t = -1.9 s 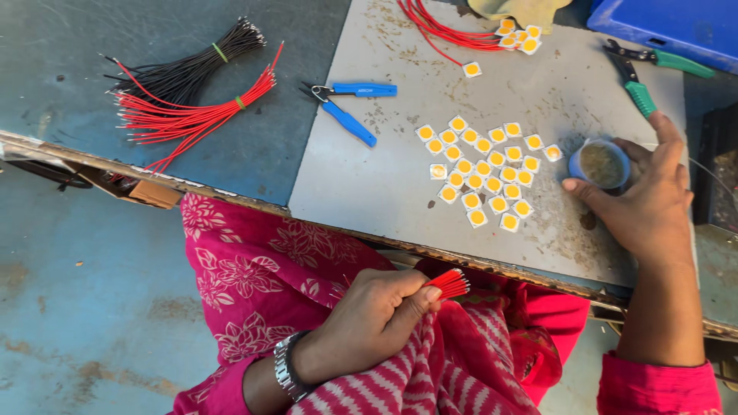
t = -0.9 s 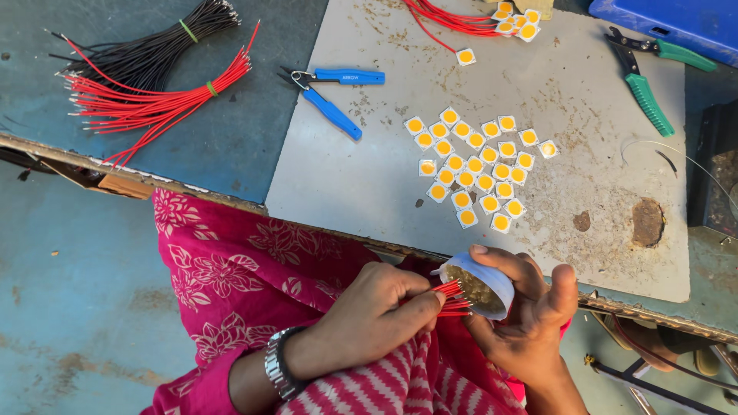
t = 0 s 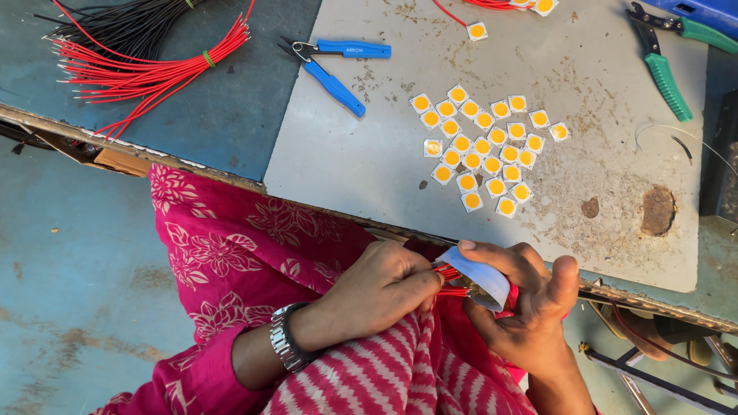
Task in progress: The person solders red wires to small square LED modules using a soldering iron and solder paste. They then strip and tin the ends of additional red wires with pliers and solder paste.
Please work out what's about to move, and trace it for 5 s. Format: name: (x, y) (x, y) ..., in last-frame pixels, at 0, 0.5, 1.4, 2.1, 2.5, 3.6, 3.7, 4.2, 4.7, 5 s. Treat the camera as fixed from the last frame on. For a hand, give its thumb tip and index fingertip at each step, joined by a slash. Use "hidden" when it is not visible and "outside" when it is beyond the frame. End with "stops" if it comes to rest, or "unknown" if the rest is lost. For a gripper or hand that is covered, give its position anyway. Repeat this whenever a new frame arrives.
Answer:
small blue cup of solder paste: (477, 278) (495, 271) (490, 273) (485, 277) (481, 281) (485, 276) (484, 277) stops
small bunch of red wires: (444, 280) (445, 284) (436, 280) (430, 279) (428, 277) (418, 277) stops
left hand: (435, 278)/(423, 305) (437, 284)/(422, 310) (435, 286)/(425, 289) (432, 287)/(417, 288) (432, 283)/(414, 286) (422, 283)/(407, 287) stops
right hand: (469, 293)/(569, 254) (485, 289)/(610, 252) (478, 292)/(609, 252) (473, 297)/(603, 254) (470, 298)/(592, 267) (474, 297)/(600, 266) (472, 296)/(599, 264) (471, 298)/(597, 267) (471, 297)/(600, 267) (468, 288)/(596, 265)

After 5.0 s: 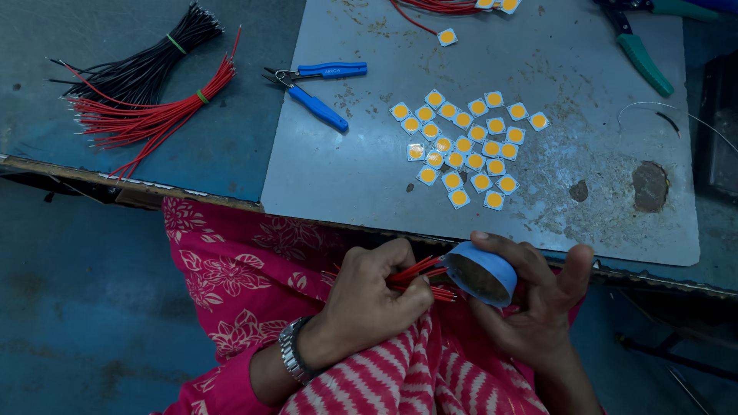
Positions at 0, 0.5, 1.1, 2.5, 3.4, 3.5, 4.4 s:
small blue cup of solder paste: (480, 274) (477, 274) (470, 278) (488, 272) (479, 272) (485, 266) (435, 292)
small bunch of red wires: (415, 274) (416, 273) (417, 274) (419, 274) (407, 270) (407, 269) (400, 262)
left hand: (422, 283)/(407, 286) (423, 280)/(406, 282) (427, 279)/(411, 280) (432, 276)/(411, 288) (412, 275)/(405, 282) (412, 274)/(403, 283) (416, 265)/(415, 265)
right hand: (472, 284)/(586, 246) (470, 288)/(589, 249) (464, 293)/(578, 249) (477, 291)/(601, 242) (468, 291)/(591, 242) (468, 290)/(577, 236) (426, 313)/(445, 241)

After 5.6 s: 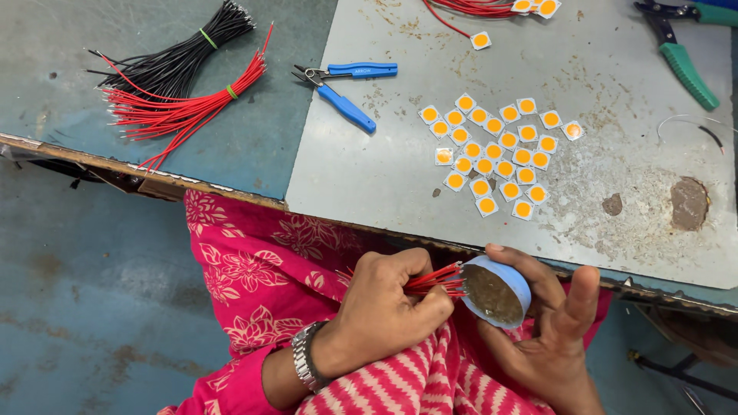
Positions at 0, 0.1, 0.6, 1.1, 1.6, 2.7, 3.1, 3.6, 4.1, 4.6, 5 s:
right hand: (481, 315)/(595, 271) (479, 316)/(594, 271) (475, 316)/(591, 281) (482, 311)/(594, 269) (481, 313)/(595, 274) (481, 313)/(599, 274) (478, 311)/(594, 274) (471, 315)/(583, 275) (486, 301)/(616, 263) (485, 305)/(612, 264) (481, 305)/(610, 266)

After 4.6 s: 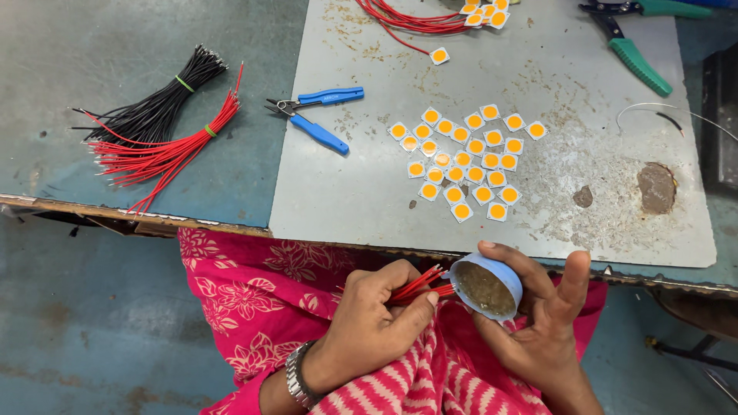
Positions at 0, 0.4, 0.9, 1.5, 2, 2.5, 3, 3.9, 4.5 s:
right hand: (478, 307)/(587, 253) (474, 308)/(584, 255) (473, 309)/(585, 260) (475, 310)/(590, 262) (473, 315)/(583, 266) (469, 314)/(578, 278) (470, 312)/(580, 273) (475, 312)/(595, 268) (470, 313)/(585, 268)

